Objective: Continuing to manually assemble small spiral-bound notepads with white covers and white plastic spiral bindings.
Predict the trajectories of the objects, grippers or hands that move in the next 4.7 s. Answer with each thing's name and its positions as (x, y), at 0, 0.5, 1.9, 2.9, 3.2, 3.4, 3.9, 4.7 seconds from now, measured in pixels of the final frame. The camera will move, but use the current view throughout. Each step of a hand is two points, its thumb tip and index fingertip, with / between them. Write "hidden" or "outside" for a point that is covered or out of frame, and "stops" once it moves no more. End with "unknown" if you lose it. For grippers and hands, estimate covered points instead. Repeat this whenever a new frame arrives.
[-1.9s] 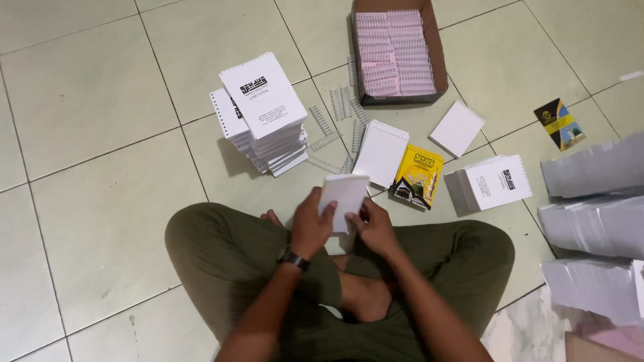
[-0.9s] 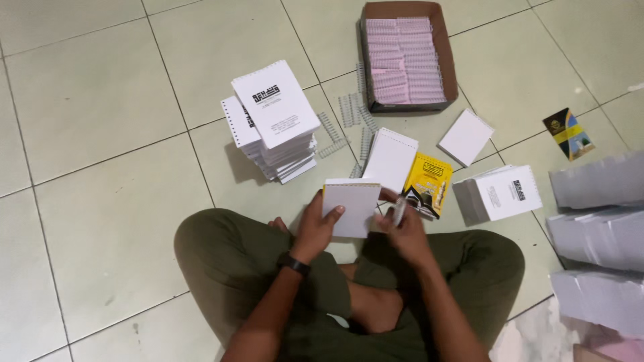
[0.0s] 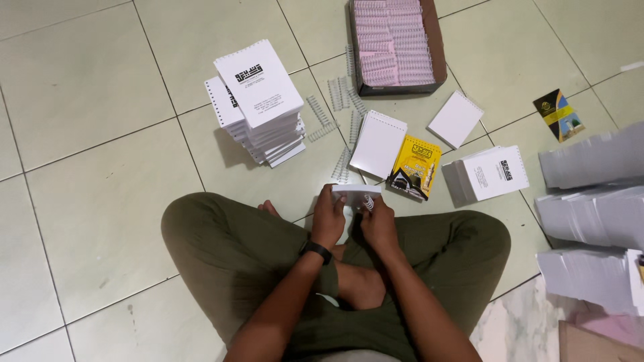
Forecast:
white notepad: (356, 195) (355, 193) (351, 228) (355, 238) (354, 236) (356, 238) (352, 239) (351, 233)
white spiral binding: (368, 203) (364, 202) (360, 183) (370, 198) (370, 196) (370, 197) (366, 196) (365, 193)
left hand: (340, 196)/(342, 190) (340, 198)/(335, 177) (353, 212)/(350, 193) (349, 222)/(355, 217) (348, 220)/(351, 215) (350, 222)/(355, 215) (350, 220)/(351, 218) (349, 219)/(353, 212)
right hand: (371, 212)/(368, 201) (367, 212)/(369, 198) (361, 192)/(362, 178) (361, 207)/(360, 199) (358, 204)/(360, 197) stops

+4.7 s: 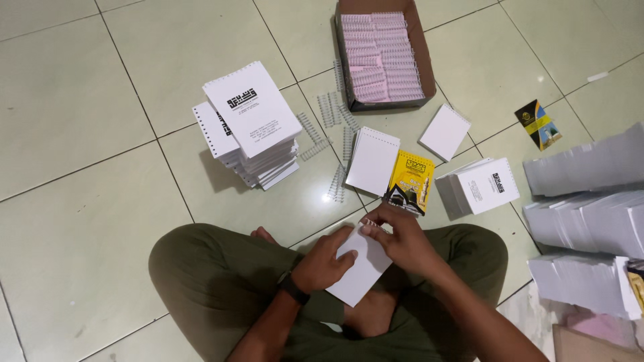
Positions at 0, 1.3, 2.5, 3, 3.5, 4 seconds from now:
left hand: (356, 249)/(359, 242) (348, 245)/(355, 230) (350, 239)/(355, 226) (347, 238)/(356, 226) (351, 246)/(356, 238) (352, 251)/(361, 243)
right hand: (361, 228)/(364, 225) (367, 232)/(374, 227) (379, 223)/(383, 226) (380, 232)/(386, 227) (385, 242)/(393, 240) (377, 244)/(385, 239)

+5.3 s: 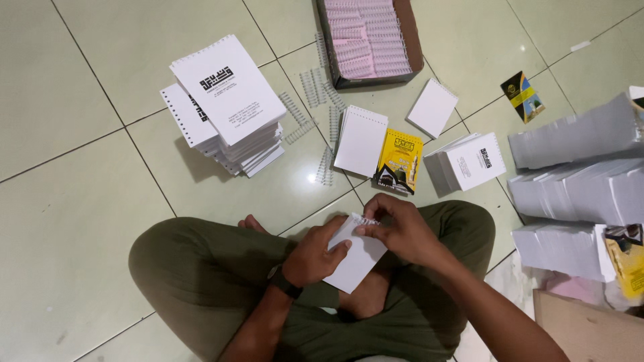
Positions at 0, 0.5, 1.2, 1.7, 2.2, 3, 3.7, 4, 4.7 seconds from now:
white notepad: (355, 253) (354, 251) (356, 258) (356, 250) (361, 232) (379, 233) (449, 109) (438, 98) (436, 100)
white spiral binding: (368, 221) (369, 219) (373, 224) (369, 220) (370, 231) (411, 274) (468, 81) (449, 76) (447, 78)
left hand: (347, 241)/(355, 227) (344, 240)/(355, 228) (348, 245)/(356, 229) (345, 239)/(355, 225) (340, 227)/(351, 222) (369, 250)/(377, 249) (350, 178)/(345, 160) (349, 178)/(347, 167) (348, 191)/(348, 184)
right hand: (359, 231)/(369, 221) (363, 233)/(364, 218) (374, 236)/(377, 234) (364, 228)/(371, 218) (379, 231)/(378, 223) (414, 257)/(423, 259) (450, 128)/(463, 123) (431, 116)/(448, 119) (329, 142)/(331, 120)

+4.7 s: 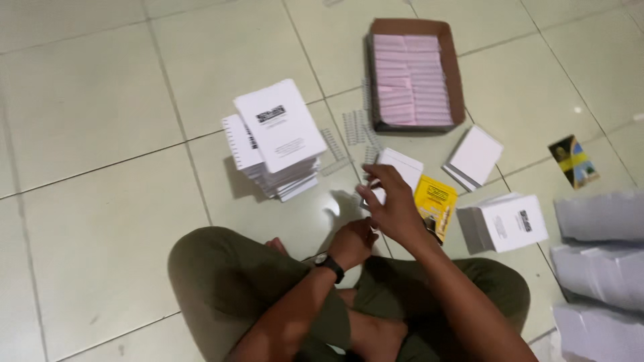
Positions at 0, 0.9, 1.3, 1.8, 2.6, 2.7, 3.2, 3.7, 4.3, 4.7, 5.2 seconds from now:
block of punched pages with black logo: (280, 124) (280, 124) (272, 121) (305, 123) (357, 239) (356, 238) (355, 236) (362, 237) (370, 237) (368, 238) (347, 234)
yellow printed cover: (434, 206) (434, 206) (434, 206) (434, 206) (434, 206) (434, 206) (434, 206) (434, 206) (429, 210) (426, 215) (347, 229)
left hand: (374, 234)/(375, 227) (246, 183)/(249, 171) (248, 170)/(249, 149) (284, 193)/(265, 170) (350, 248)/(349, 233) (349, 247)/(346, 232) (349, 237)/(341, 225) (361, 231)/(353, 225) (366, 231)/(365, 224) (365, 234)/(365, 224) (344, 221)/(334, 204)
right hand: (361, 186)/(366, 167) (286, 168)/(270, 129) (282, 166)/(268, 141) (337, 153)/(320, 131) (368, 248)/(372, 242) (366, 249)/(369, 244) (366, 250)/(368, 245) (404, 249)/(419, 216) (421, 233)/(413, 226) (451, 230)/(450, 214) (353, 260)/(353, 236)

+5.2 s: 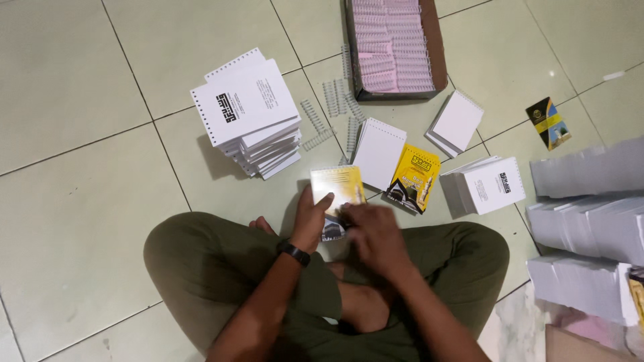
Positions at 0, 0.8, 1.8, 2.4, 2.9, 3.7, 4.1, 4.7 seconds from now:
block of punched pages with black logo: (337, 206) (328, 202) (355, 204) (354, 204) (348, 204) (353, 204) (350, 205) (354, 227)
plain white cover sheet: (379, 154) (374, 155) (355, 210) (355, 208) (348, 205) (352, 208) (350, 206) (353, 227)
left hand: (334, 193)/(322, 177) (323, 189)/(319, 186) (339, 214)/(339, 199) (338, 211)/(335, 194) (338, 203)/(329, 190) (334, 209)/(336, 195) (338, 206)/(334, 197) (349, 225)/(354, 228)
right hand: (346, 232)/(345, 208) (383, 174)/(380, 173) (363, 214)/(365, 211) (365, 214)/(364, 209) (352, 220)/(360, 200) (362, 215)/(360, 213) (354, 222)/(356, 208) (359, 223)/(378, 199)

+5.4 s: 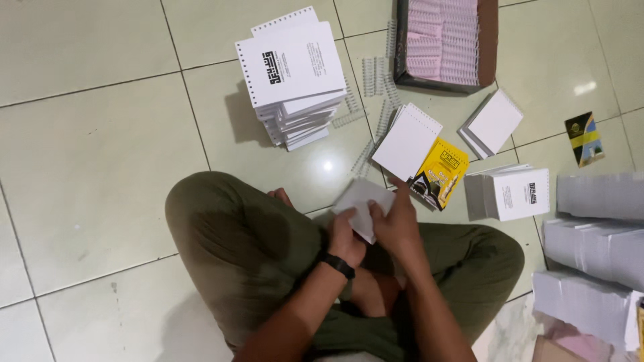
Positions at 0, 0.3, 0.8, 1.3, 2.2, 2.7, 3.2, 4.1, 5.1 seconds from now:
block of punched pages with black logo: (363, 208) (339, 193) (328, 183) (330, 179) (329, 178) (366, 218) (379, 232) (376, 243) (375, 254)
plain white cover sheet: (363, 208) (339, 193) (328, 183) (330, 179) (329, 178) (366, 218) (379, 232) (376, 243) (375, 254)
white spiral binding: (364, 160) (364, 160) (364, 160) (364, 178) (376, 188) (445, 208) (471, 211) (414, 214) (412, 229)
white spiral binding: (359, 158) (359, 158) (359, 158) (350, 175) (331, 177) (318, 179) stops
left hand: (359, 199)/(359, 203) (324, 183)/(313, 173) (317, 178)/(308, 161) (326, 164)/(289, 152) (328, 160)/(287, 150) (358, 202)/(358, 188) (374, 216)/(372, 210) (375, 223)/(377, 220) (381, 236)/(393, 224)
right hand: (373, 203)/(392, 178) (373, 186)/(374, 174) (369, 191)/(371, 186) (356, 190)/(360, 186) (364, 197)/(378, 187) (422, 206)/(432, 192) (440, 210)/(471, 184) (401, 218)/(400, 198) (390, 222)/(384, 218)

